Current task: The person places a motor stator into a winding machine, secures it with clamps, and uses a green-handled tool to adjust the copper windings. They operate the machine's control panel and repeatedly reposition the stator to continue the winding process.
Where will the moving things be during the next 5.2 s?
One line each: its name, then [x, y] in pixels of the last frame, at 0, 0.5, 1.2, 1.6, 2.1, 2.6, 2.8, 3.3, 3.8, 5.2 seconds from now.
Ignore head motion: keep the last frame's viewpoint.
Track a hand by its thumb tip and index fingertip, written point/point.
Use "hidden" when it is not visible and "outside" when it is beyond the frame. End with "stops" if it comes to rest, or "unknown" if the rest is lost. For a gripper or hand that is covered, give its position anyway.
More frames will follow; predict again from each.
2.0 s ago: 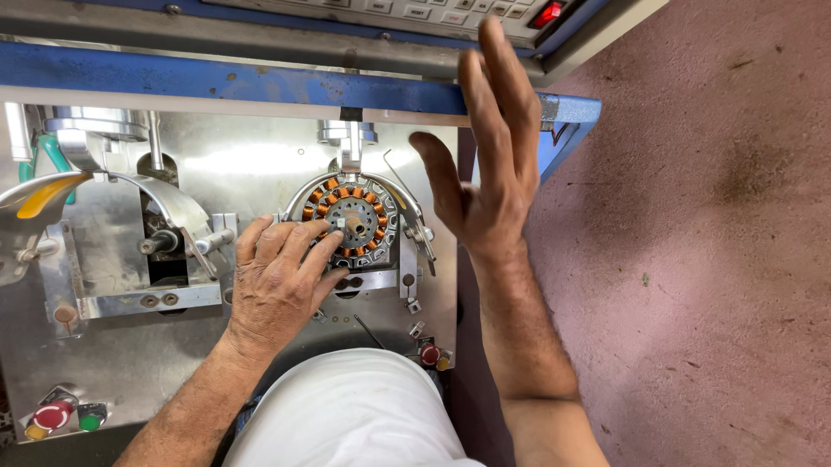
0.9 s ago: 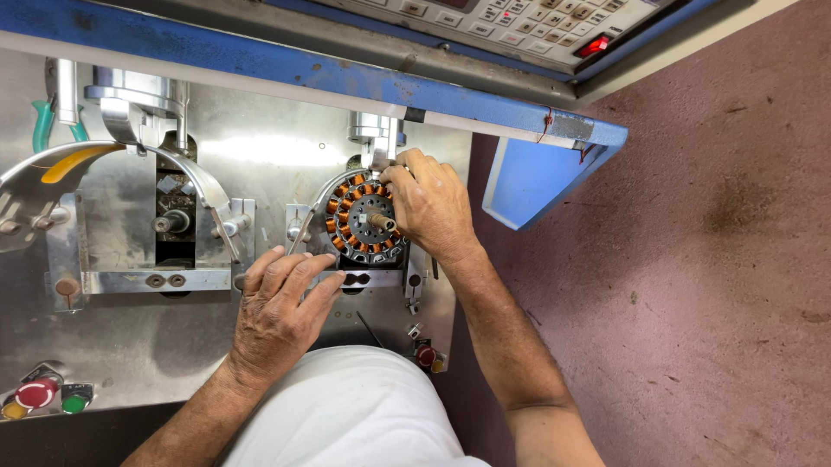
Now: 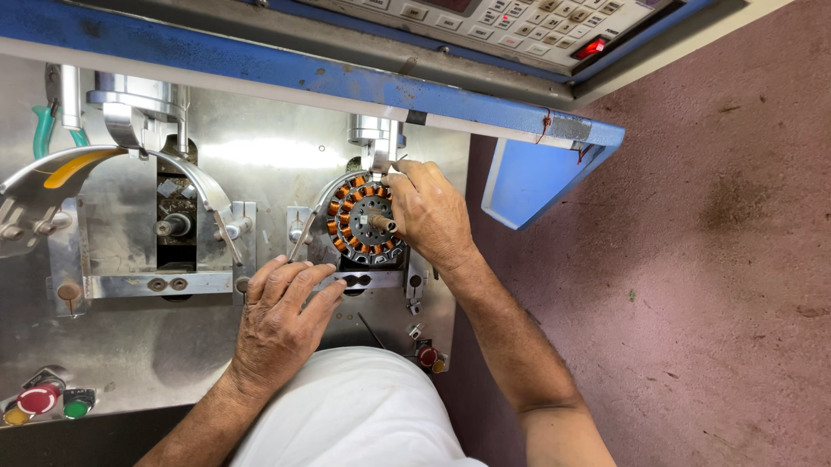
thin silver hex key: [409, 173] [409, 173] [409, 173] [409, 173] [409, 173] [409, 173] [409, 173] [409, 173] [412, 174] [393, 155]
dark hex key: [370, 331] [370, 331] [370, 331] [370, 331] [361, 335] [388, 348] [383, 326] stops
left hand: [336, 304]/[340, 288] [336, 305]/[341, 289] [321, 320]/[330, 311] [319, 338]/[321, 331] [320, 378]/[320, 368] [336, 384]/[334, 373] [331, 377]/[330, 363] [340, 342]/[337, 325] [354, 302]/[352, 288] [342, 205]/[367, 174]
right hand: [380, 204]/[393, 181] [387, 197]/[392, 180] [465, 239]/[458, 224] [398, 340]/[402, 331] [366, 356]/[375, 354] [393, 338]/[397, 324] [425, 306]/[429, 297] [413, 195]/[418, 175] [417, 192]/[425, 187] [424, 193]/[410, 171]

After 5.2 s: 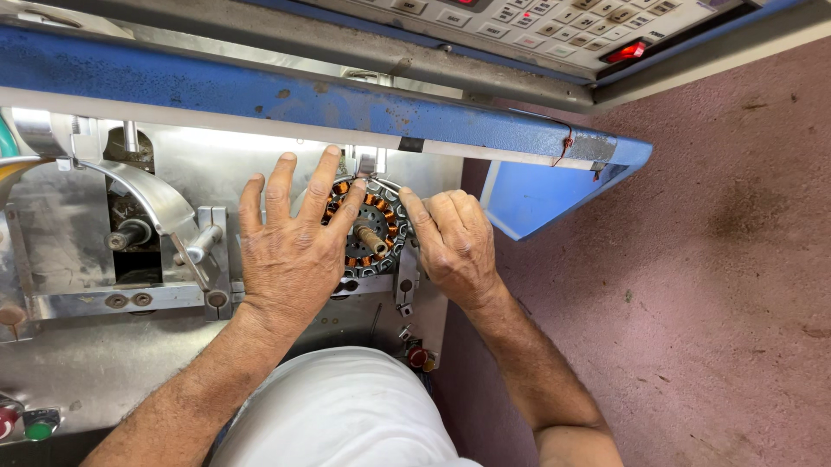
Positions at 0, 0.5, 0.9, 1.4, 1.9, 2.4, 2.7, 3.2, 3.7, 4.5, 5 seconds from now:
thin silver hex key: [388, 187] [384, 189] [382, 189] [376, 207] [371, 224] [364, 228] [361, 228] [360, 228] [360, 227] [378, 247] [340, 317]
left hand: [328, 222]/[356, 188] [327, 228]/[355, 191] [326, 225]/[356, 192] [325, 225]/[355, 192] [353, 229]/[342, 197] [340, 234]/[338, 226] [335, 235]/[333, 230] [334, 236]/[330, 230] [332, 238]/[328, 231] [332, 277]/[328, 276] [318, 331]/[313, 330]
right hand: [421, 210]/[407, 187] [418, 210]/[403, 188] [412, 208]/[399, 187] [432, 205]/[415, 185] [406, 231]/[394, 223] [402, 200]/[382, 187] [395, 201]/[376, 179] [388, 184]/[388, 182] [394, 205]/[371, 179] [393, 279]/[403, 252] [410, 249]/[418, 222]

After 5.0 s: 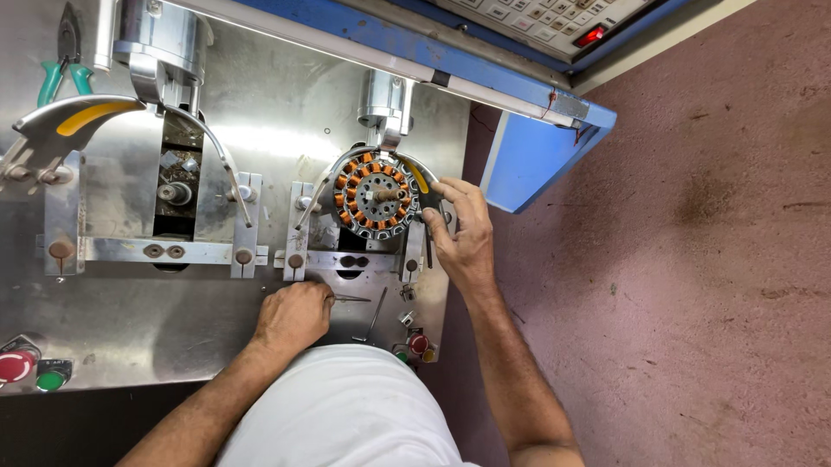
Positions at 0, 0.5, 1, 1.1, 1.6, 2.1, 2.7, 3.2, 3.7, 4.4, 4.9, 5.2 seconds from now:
copper-wound motor stator: [375, 196] [378, 197] [396, 186] [398, 186] [397, 183] [393, 187] [387, 195] [327, 260] hidden hidden hidden hidden
left hand: [331, 300]/[325, 301] [343, 221]/[354, 227] [338, 178]/[357, 168] [340, 174]/[354, 165] [349, 173]/[357, 160] [357, 179]/[359, 156] [356, 191]/[365, 165] [342, 219]/[347, 198] [288, 437]/[292, 375] outside outside outside
right hand: [425, 210]/[433, 186] [423, 194]/[429, 164] [418, 188]/[424, 156] [417, 189]/[421, 157] [416, 188]/[421, 157] [417, 188]/[420, 158] [404, 190]/[396, 164] [397, 203]/[381, 174] [388, 203]/[386, 184] [464, 298]/[459, 241] outside outside

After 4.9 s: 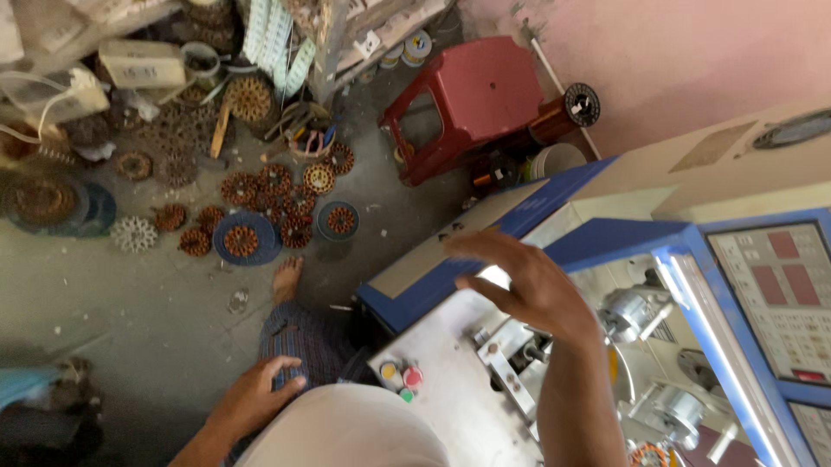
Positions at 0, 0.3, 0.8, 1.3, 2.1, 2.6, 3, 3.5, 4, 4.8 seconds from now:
copper-wound motor stator: [653, 458] [653, 458] [653, 458] [653, 458] [653, 458] [695, 378] [669, 366] stops
green-handled screwdriver: hidden [389, 47] [395, 94] [500, 282] [783, 417] [787, 415] [788, 404] [775, 393] [771, 388] [764, 374]
left hand: [303, 380]/[295, 363] [264, 411]/[255, 398] [279, 420]/[271, 410] [313, 293]/[312, 276] [616, 359]/[612, 333] [672, 349]/[658, 339] [670, 344]/[647, 335] [684, 361]/[661, 333] [657, 357]/[635, 336] [662, 361]/[644, 338]
right hand: [459, 286]/[450, 248] [410, 128]/[412, 110] [401, 105]/[414, 103] [490, 275]/[482, 272] [732, 388]/[742, 388] [729, 388]/[742, 390] [728, 381]/[742, 378] [717, 373]/[734, 368] [716, 375]/[738, 362] [710, 364]/[731, 348]

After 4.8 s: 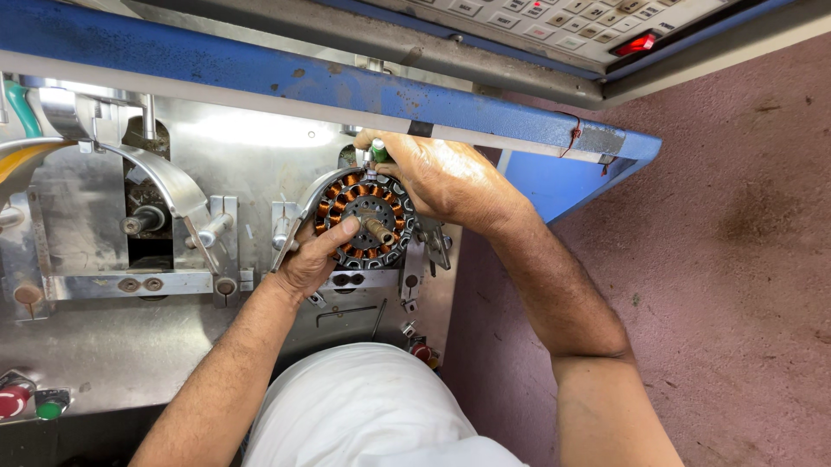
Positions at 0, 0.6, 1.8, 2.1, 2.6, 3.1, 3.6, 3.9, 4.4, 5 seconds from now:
green-handled screwdriver: [378, 154] [378, 147] [408, 162] [417, 163] [434, 183] [419, 189] [416, 180] [427, 176] [425, 183] [424, 186]
right hand: [378, 178]/[367, 136] [381, 169]/[394, 150] [397, 177]/[401, 150] [404, 170]/[406, 154] [417, 189]/[425, 176] [409, 199]/[408, 187] [407, 190]/[405, 173] [414, 185]/[421, 172] [407, 194]/[418, 180] [406, 197]/[416, 182]

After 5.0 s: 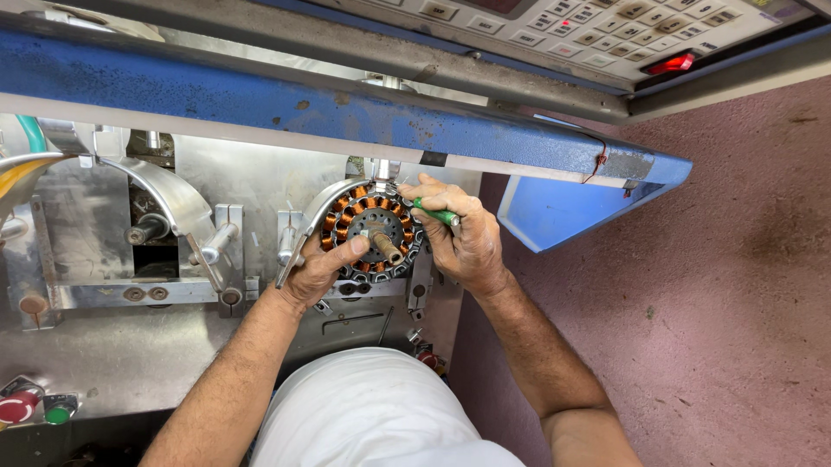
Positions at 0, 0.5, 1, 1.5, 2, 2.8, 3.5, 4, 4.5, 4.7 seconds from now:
copper-wound motor stator: [370, 233] [371, 235] [369, 240] [390, 250] [390, 250] [376, 236] stops
green-handled screwdriver: [435, 211] [448, 216] [524, 273] [506, 266] [487, 249] [436, 185] stops
left hand: [364, 246]/[362, 207] [362, 247]/[364, 208] [356, 276]/[356, 232] [319, 294]/[310, 291] [394, 299]/[380, 289] [398, 299]/[318, 240] [404, 286]/[312, 232] [406, 278]/[318, 234] stops
right hand: [416, 214]/[427, 200] [424, 219]/[441, 206] [499, 274]/[520, 261] [485, 259]/[486, 246] [474, 250]/[470, 230] [450, 226]/[444, 202] [499, 180]/[640, 80] [470, 194]/[641, 89] [471, 191]/[641, 83] [471, 188]/[641, 78]

